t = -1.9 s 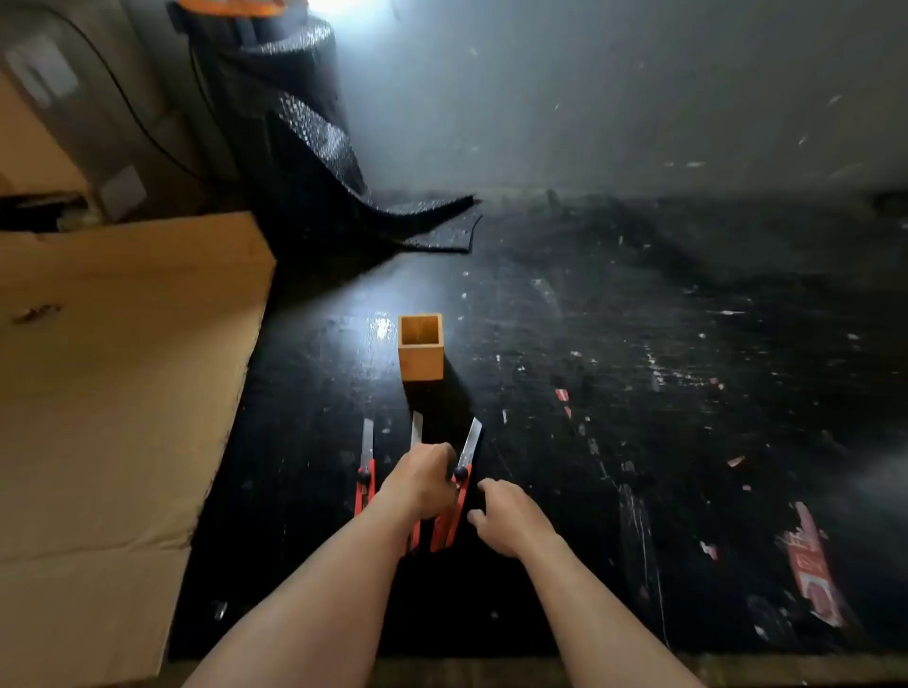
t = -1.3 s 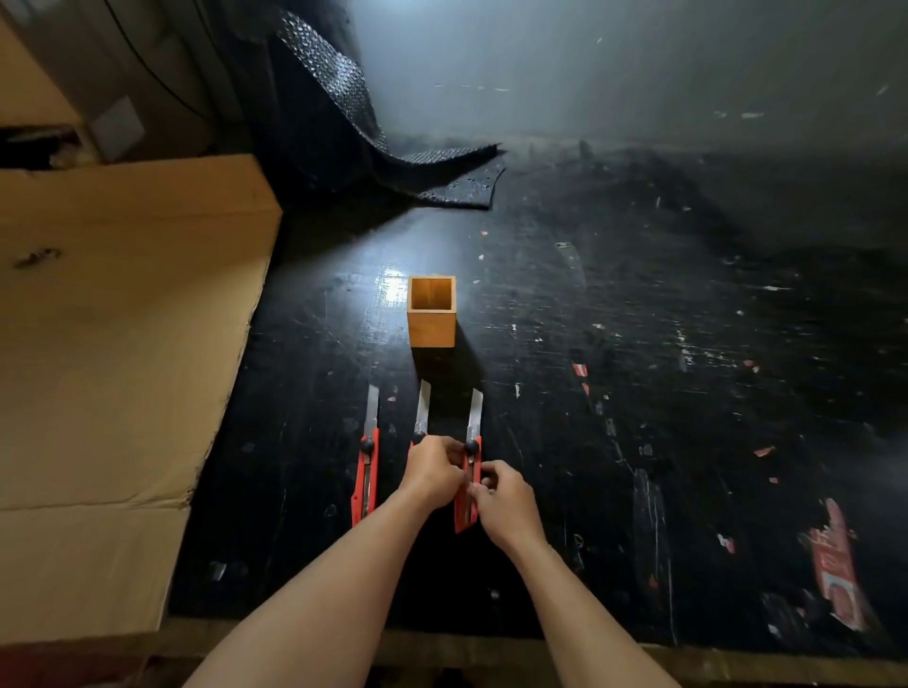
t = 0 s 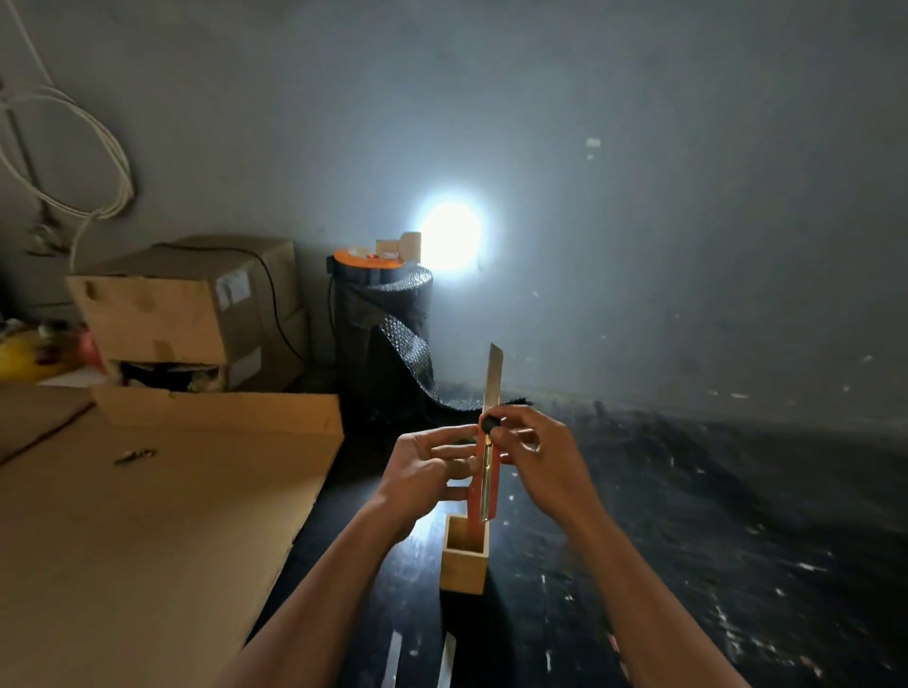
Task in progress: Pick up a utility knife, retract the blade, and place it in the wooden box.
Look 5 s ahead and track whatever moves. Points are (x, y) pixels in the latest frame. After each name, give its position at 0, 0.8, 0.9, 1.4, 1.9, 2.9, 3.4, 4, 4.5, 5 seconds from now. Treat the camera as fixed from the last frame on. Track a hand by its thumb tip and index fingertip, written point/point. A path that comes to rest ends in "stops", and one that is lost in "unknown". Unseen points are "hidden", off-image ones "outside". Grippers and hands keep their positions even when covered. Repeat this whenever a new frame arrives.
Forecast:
red utility knife: (485, 457) (494, 456) (495, 455) (483, 442) (491, 427) (489, 437) (484, 465) (479, 487) (470, 517) (475, 525)
left hand: (477, 465)/(487, 437) (484, 435)/(492, 426) (486, 433)/(493, 425) (472, 423)/(480, 407) (479, 408)/(485, 388) (477, 420)/(481, 396) (481, 456)/(483, 430) (462, 516)/(447, 487) (466, 548)/(463, 517) (464, 542)/(455, 515)
right hand: (495, 424)/(488, 411) (500, 448)/(494, 434) (494, 447)/(487, 435) (479, 470)/(485, 453) (478, 460)/(490, 442) (483, 475)/(486, 463) (483, 442)/(490, 418) (485, 470)/(487, 454) (476, 505)/(476, 495) (489, 507)/(489, 495)

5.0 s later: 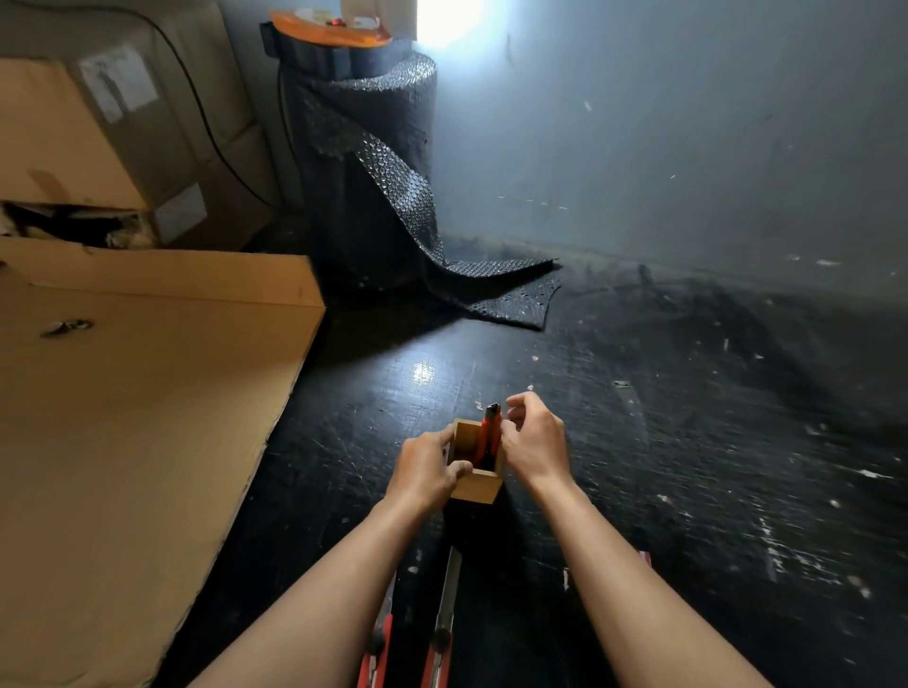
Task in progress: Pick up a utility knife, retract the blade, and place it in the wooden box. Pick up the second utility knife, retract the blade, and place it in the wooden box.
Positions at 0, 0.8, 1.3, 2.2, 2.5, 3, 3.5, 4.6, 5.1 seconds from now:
red utility knife: (441, 636) (441, 636) outside (509, 485) (516, 494) (514, 496) (537, 451) (546, 376) (539, 372)
left hand: (474, 461)/(462, 425) (420, 651)/(423, 612) (429, 685)/(433, 648) (473, 470)/(502, 419) (487, 455)/(512, 400) (495, 428)/(512, 385) (508, 403)/(522, 356) (513, 349)/(533, 289) (505, 340)/(528, 287)
right hand: (508, 420)/(508, 405) (471, 644)/(470, 624) outside/(448, 668) (529, 405)/(522, 370) (532, 409)/(521, 381) (522, 458)/(504, 435) (522, 477)/(518, 477) (528, 446)/(538, 390) (523, 441)/(537, 409)

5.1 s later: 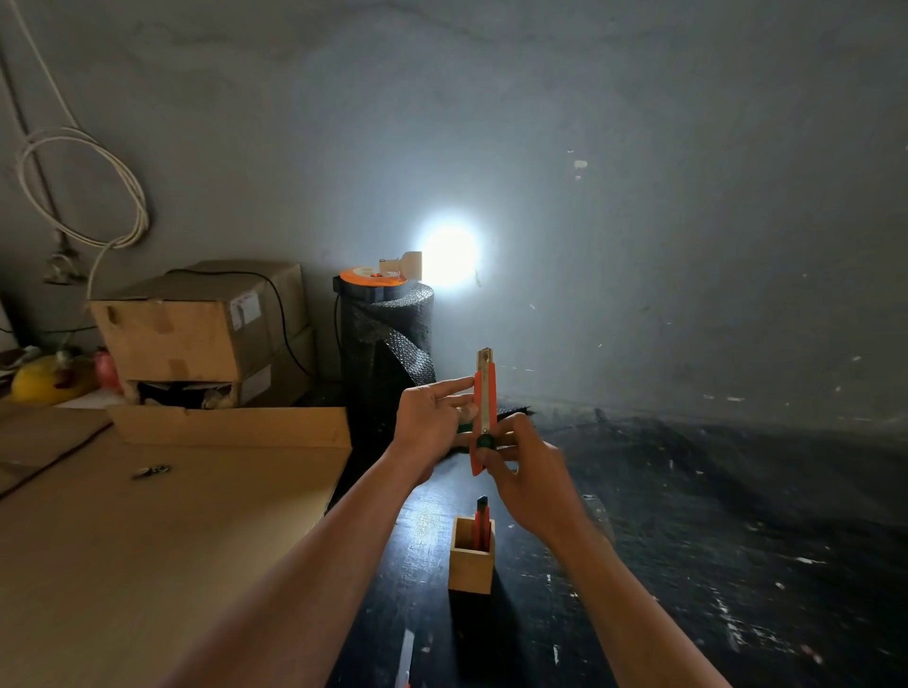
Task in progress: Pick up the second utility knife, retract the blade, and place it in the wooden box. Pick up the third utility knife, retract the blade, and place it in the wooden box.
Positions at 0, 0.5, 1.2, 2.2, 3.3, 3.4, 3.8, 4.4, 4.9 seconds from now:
red utility knife: (484, 411) (474, 428) (481, 477) (467, 521) (486, 541) stops
red utility knife: (404, 664) (404, 664) (404, 664) (404, 664) (404, 664) outside outside (450, 552) (492, 446)
left hand: (472, 408)/(480, 385) (461, 427)/(467, 404) (459, 500)/(454, 480) (454, 548)/(456, 521) outside outside outside (442, 575)/(449, 553) (479, 468)/(492, 440)
right hand: (482, 448)/(488, 434) (470, 457)/(480, 441) (486, 463)/(490, 452) (475, 508)/(475, 506) outside outside outside (451, 583)/(456, 564) (503, 429)/(496, 408)

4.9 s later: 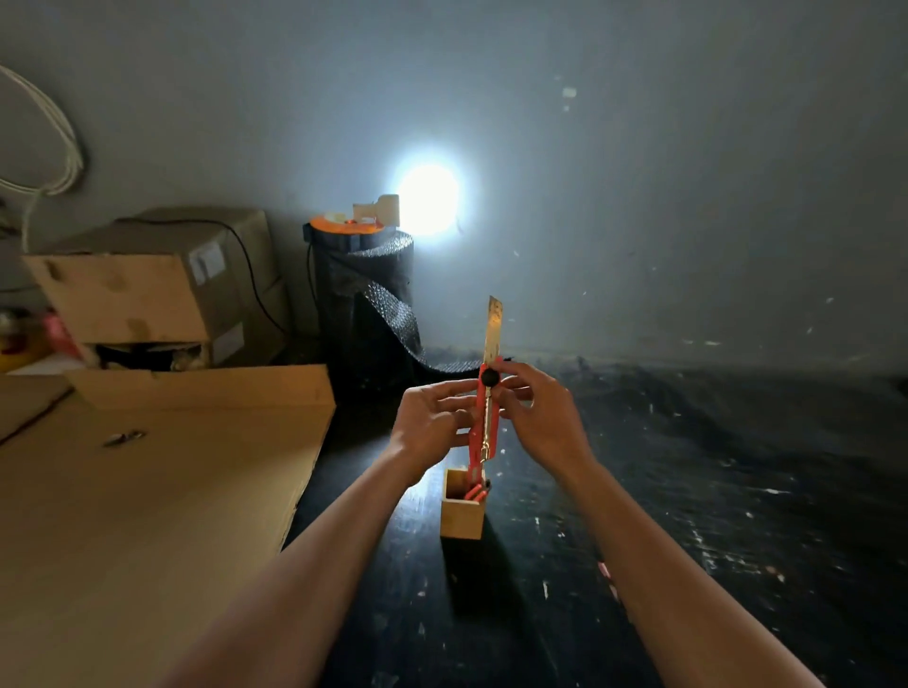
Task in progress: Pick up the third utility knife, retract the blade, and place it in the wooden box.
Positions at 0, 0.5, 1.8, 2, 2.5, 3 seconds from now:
red utility knife: (485, 401) (483, 376) (491, 367) (493, 369) (485, 375) (484, 419)
left hand: (472, 425)/(485, 395) (478, 386)/(482, 360) (485, 372)/(488, 349) (485, 376)/(490, 353) (474, 382)/(478, 358) (477, 431)/(483, 406)
right hand: (497, 384)/(489, 362) (488, 396)/(485, 395) (493, 406)/(492, 386) (491, 408)/(496, 394) (488, 411)/(496, 402) (485, 391)/(489, 380)

